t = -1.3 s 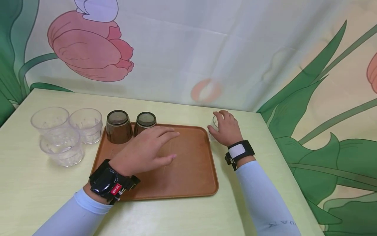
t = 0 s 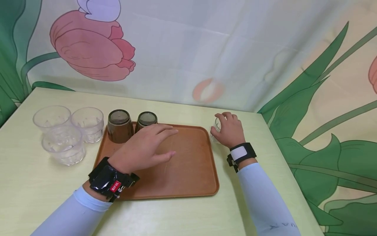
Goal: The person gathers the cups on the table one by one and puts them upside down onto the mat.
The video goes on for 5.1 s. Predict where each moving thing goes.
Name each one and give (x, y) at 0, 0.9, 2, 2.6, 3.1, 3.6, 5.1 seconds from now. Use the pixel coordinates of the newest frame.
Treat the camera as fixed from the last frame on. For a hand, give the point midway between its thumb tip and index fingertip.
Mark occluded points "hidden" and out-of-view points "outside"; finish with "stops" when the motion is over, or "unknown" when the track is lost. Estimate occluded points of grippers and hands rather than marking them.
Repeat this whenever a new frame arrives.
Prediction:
small clear faceted glass: (221, 127) (219, 131) (208, 134) (201, 134) (195, 135) (190, 136) (183, 137)
right hand: (208, 121) (207, 122) (197, 123) (193, 123) (188, 124) (185, 125) (179, 125)

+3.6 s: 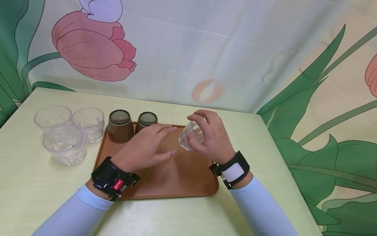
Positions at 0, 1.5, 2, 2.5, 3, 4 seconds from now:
small clear faceted glass: (191, 136) (184, 136) (183, 135) (181, 134) stops

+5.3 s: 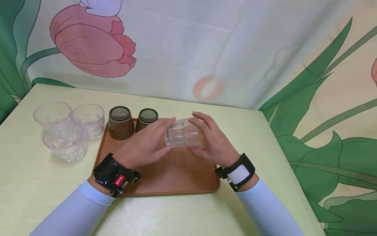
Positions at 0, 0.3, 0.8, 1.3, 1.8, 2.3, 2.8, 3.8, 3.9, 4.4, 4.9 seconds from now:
small clear faceted glass: (184, 134) (185, 134) (186, 133) (186, 134) (186, 134) (182, 131) (180, 129) (180, 129) (180, 129) (179, 129) (177, 128)
right hand: (185, 133) (186, 132) (187, 132) (187, 133) (186, 133) (190, 131) (198, 134) (202, 143) stops

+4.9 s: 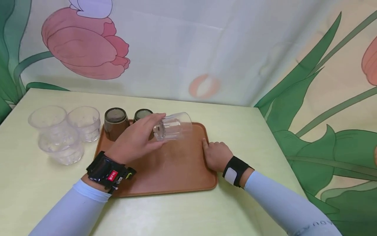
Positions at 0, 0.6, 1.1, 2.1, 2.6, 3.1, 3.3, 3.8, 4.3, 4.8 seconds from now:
left hand: (163, 127) (164, 124) (166, 123) (169, 122) (171, 122) stops

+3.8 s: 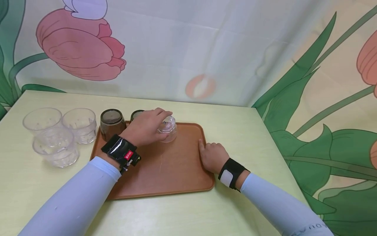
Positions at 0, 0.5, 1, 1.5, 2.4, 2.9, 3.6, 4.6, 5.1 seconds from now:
left hand: (168, 123) (168, 122) (169, 122) (168, 123) (169, 123) (167, 125) (161, 122) stops
right hand: (196, 143) (196, 143) (196, 143) (196, 143) (196, 143) (196, 143) (196, 143) (185, 125) (172, 122)

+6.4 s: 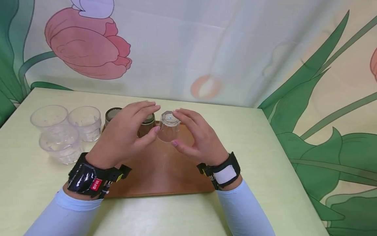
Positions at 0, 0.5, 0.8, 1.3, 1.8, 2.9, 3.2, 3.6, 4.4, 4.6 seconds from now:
left hand: (158, 118) (147, 114) (135, 113) (115, 114) (98, 121) (86, 131) (84, 133) stops

